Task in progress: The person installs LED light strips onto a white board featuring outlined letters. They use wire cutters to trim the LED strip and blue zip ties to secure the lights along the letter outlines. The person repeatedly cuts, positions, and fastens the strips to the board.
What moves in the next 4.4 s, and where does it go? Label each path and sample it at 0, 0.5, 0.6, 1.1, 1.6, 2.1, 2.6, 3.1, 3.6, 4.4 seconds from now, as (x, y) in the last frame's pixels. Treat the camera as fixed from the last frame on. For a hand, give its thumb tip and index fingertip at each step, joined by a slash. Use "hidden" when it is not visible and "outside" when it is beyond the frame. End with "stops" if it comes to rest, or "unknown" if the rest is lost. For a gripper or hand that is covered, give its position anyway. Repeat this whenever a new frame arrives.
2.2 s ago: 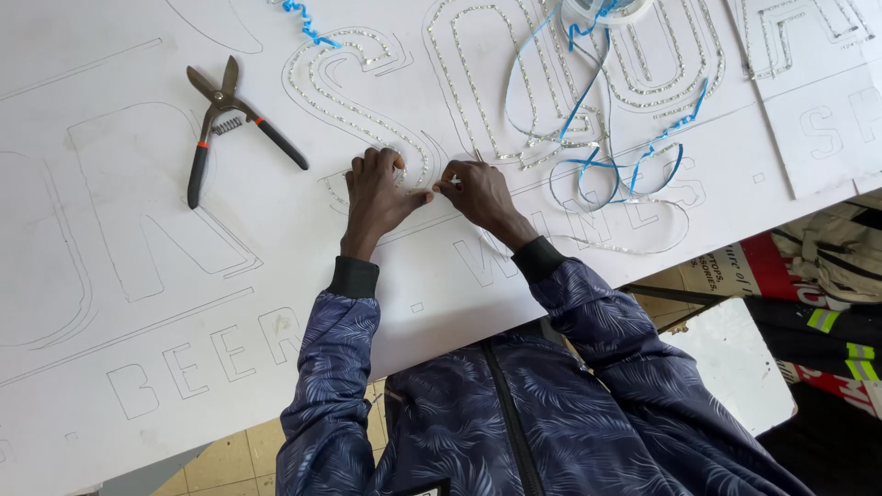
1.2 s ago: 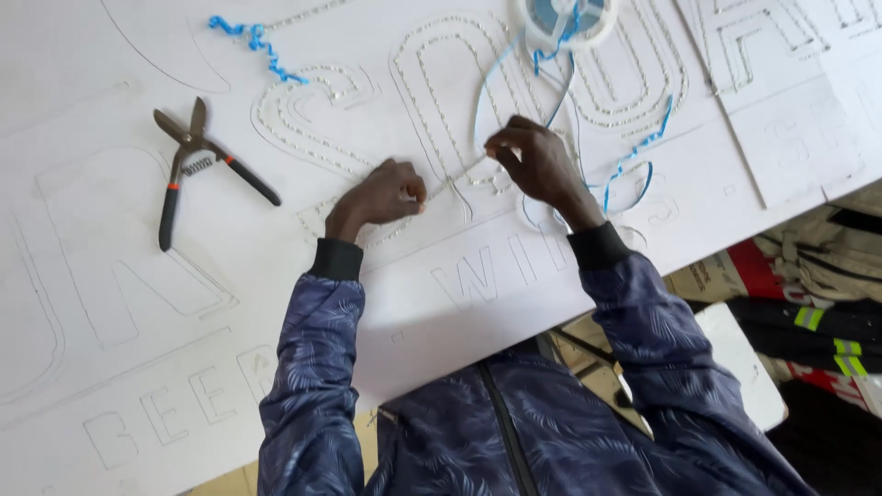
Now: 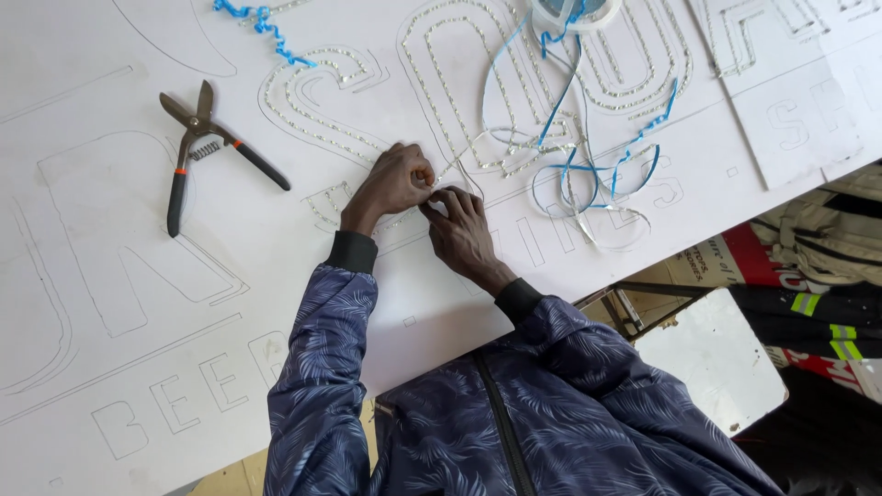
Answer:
white LED strip with blue backing: (558, 163) (554, 165) (552, 163) (553, 164) (547, 165) (547, 162) (540, 168) (531, 175) (528, 177) (525, 183)
left hand: (431, 190)/(428, 187) (436, 177)/(431, 173) (434, 178)/(431, 173) (432, 175)/(428, 174) (429, 169)/(425, 166) (429, 171)/(427, 166) (426, 159)/(426, 156) (425, 149)/(424, 151) (427, 150)/(419, 151) (414, 150)/(408, 149)
right hand: (438, 220)/(421, 207) (434, 222)/(418, 206) (435, 222)/(418, 205) (433, 221)/(417, 205) (434, 222)/(416, 205) (428, 219)/(419, 207) (418, 232)/(411, 202) (408, 232)/(417, 198) (403, 213)/(415, 185) (402, 212)/(412, 184)

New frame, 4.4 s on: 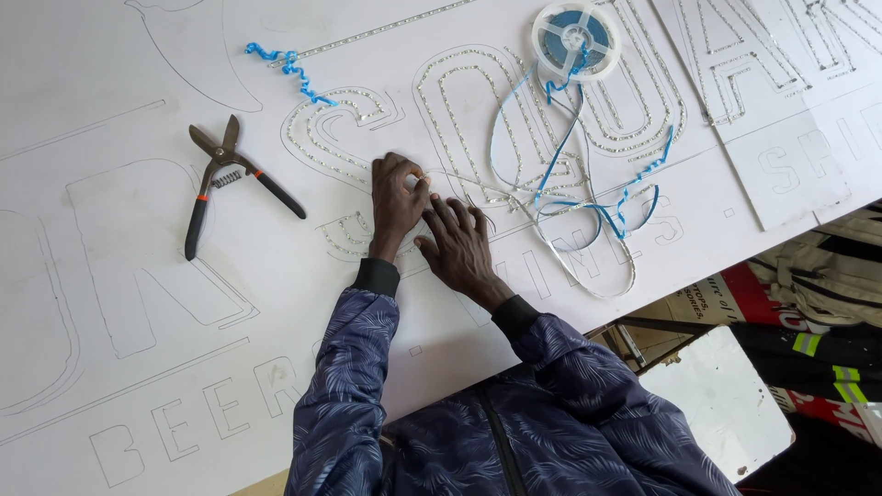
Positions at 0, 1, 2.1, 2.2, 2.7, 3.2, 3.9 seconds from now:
left hand: (426, 180)/(420, 179) (431, 178)/(432, 170) (415, 167)/(409, 147) (412, 168)/(410, 149) (411, 170)/(408, 156) (413, 174)/(412, 156) (409, 181)/(413, 161)
right hand: (412, 239)/(423, 212) (415, 241)/(423, 207) (414, 242)/(423, 207) (415, 242)/(423, 207) (410, 239)/(419, 200) (408, 229)/(413, 195) (426, 223)/(426, 205)

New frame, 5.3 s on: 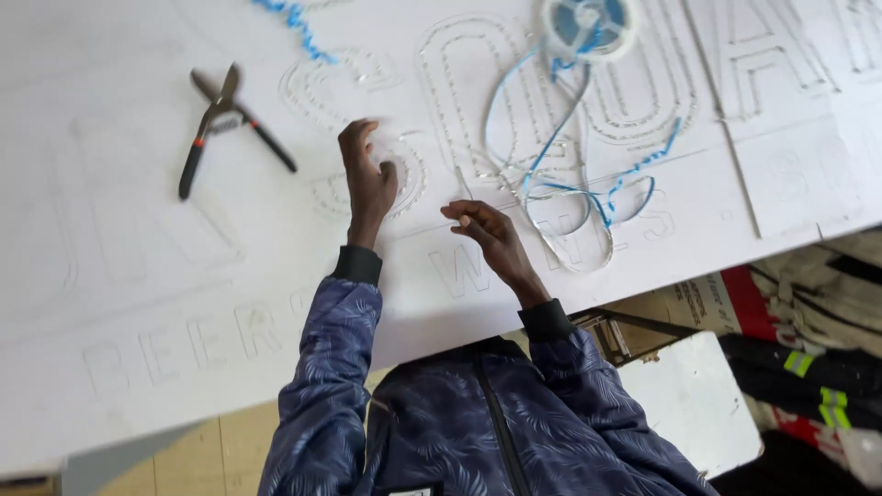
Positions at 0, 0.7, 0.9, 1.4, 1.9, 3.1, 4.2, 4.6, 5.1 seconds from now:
black-handled metal snips: (225, 117) (225, 117) (231, 116) (246, 138) (279, 184) (436, 224) (406, 201) (395, 197) (391, 196)
left hand: (384, 168)/(377, 122) (234, 157)/(220, 137) (223, 133)/(207, 113) (242, 153)/(241, 142) (279, 198)/(279, 190) (417, 205)/(431, 228) (405, 135)/(407, 138) (401, 137)/(406, 140) (402, 134)/(403, 144)
right hand: (459, 215)/(448, 203) (351, 233)/(344, 215) (350, 231)/(342, 213) (310, 205)/(317, 157) (320, 206)/(319, 196) (445, 286)/(423, 248) (391, 241)/(384, 231) (375, 231)/(370, 224) (370, 218)/(369, 220)

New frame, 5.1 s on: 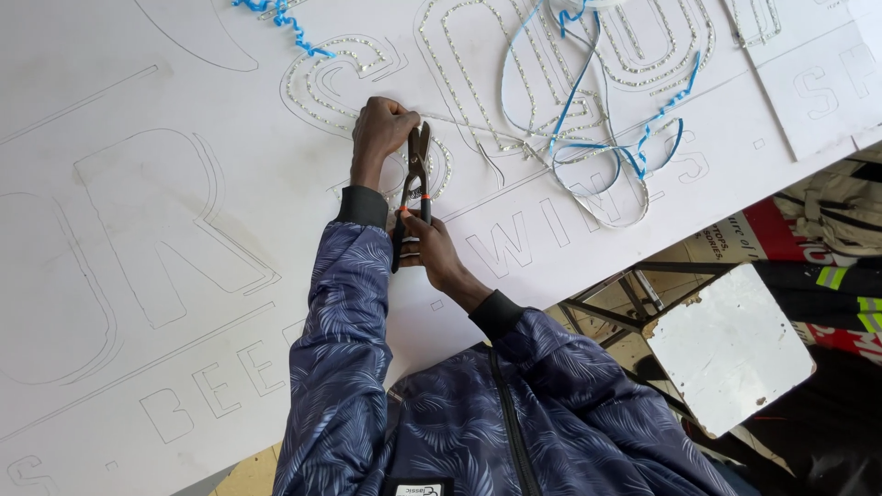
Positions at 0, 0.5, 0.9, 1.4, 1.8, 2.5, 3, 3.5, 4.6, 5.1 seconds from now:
black-handled metal snips: (416, 186) (413, 184) (414, 184) (413, 184) (414, 184) (442, 195) (472, 207) (657, 113) (714, 18) (689, 37)
left hand: (415, 120)/(417, 129) (417, 123)/(416, 130) (417, 124)/(418, 129) (417, 124)/(418, 128) (417, 124)/(418, 128) (422, 123)/(410, 101) (428, 111)/(413, 119) (422, 113)/(405, 131) (479, 201)/(475, 189) (509, 186)/(509, 180)
right hand: (401, 213)/(396, 215) (394, 208)/(391, 213) (396, 207)/(392, 215) (396, 207)/(393, 217) (397, 207)/(392, 218) (421, 231)/(412, 223) (456, 250)/(449, 231) (614, 157)/(622, 142) (679, 71)/(743, 40) (661, 85)/(718, 48)

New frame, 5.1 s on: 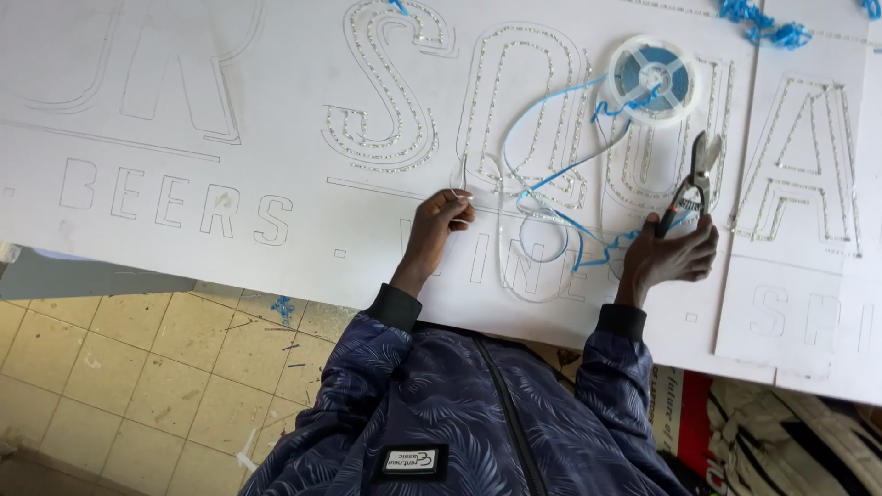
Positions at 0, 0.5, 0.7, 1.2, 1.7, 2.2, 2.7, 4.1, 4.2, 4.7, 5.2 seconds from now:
black-handled metal snips: (693, 192) (685, 193) (686, 192) (690, 189) (679, 193) (676, 196) (674, 193) (528, 183) (525, 186) (532, 183) (533, 186)
white LED strip with blue backing: (513, 204) (513, 206) (514, 203) (515, 198) (510, 199) (508, 201) (509, 201) (483, 228) (478, 236) (524, 266) (524, 266)
left hand: (465, 200)/(470, 197) (443, 184)/(438, 168) (446, 171)/(444, 147) (421, 165)/(418, 156) (451, 163)/(439, 153) (473, 173)/(458, 175) (461, 168)/(458, 171) (413, 169)/(420, 208) (410, 178)/(410, 197) (460, 157)/(437, 161) (450, 173)/(451, 169)
right hand: (651, 217)/(709, 215) (649, 220)/(700, 216) (649, 219)/(698, 215) (651, 218)/(701, 212) (641, 225)/(696, 217) (641, 224)/(694, 217) (639, 224)/(687, 214) (518, 220)/(556, 187) (513, 220)/(551, 188) (518, 220)/(561, 187) (520, 225)/(565, 190)

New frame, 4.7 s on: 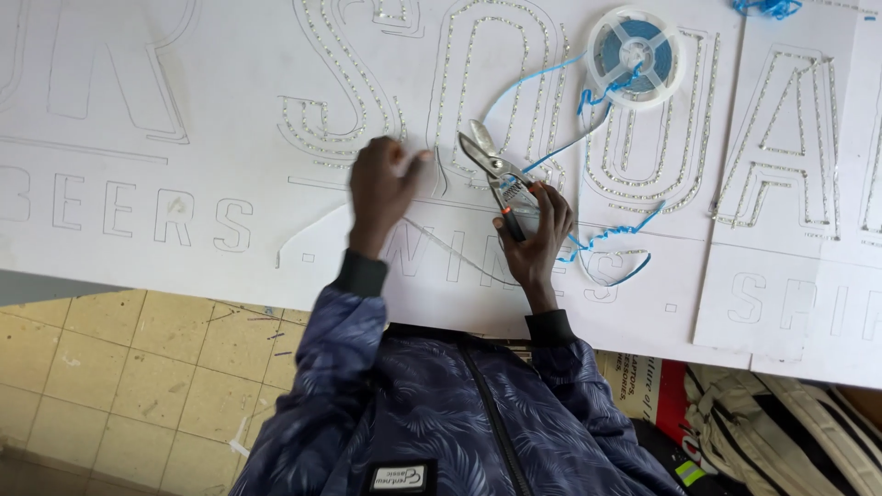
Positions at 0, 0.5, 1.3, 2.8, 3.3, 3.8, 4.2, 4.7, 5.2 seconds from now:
black-handled metal snips: (503, 179) (505, 182) (507, 181) (492, 159) (491, 158) (490, 158) (490, 161) stops
left hand: (425, 153)/(402, 157) (418, 166)/(419, 161) (434, 155)/(437, 155) stops
right hand: (489, 219)/(534, 182) (492, 224)/(539, 185) (518, 200)/(512, 193) (519, 167)/(512, 179) (516, 168)/(509, 179) (516, 161)/(508, 180) (516, 167)/(509, 182) (515, 178)/(508, 181) (513, 182)/(510, 185)

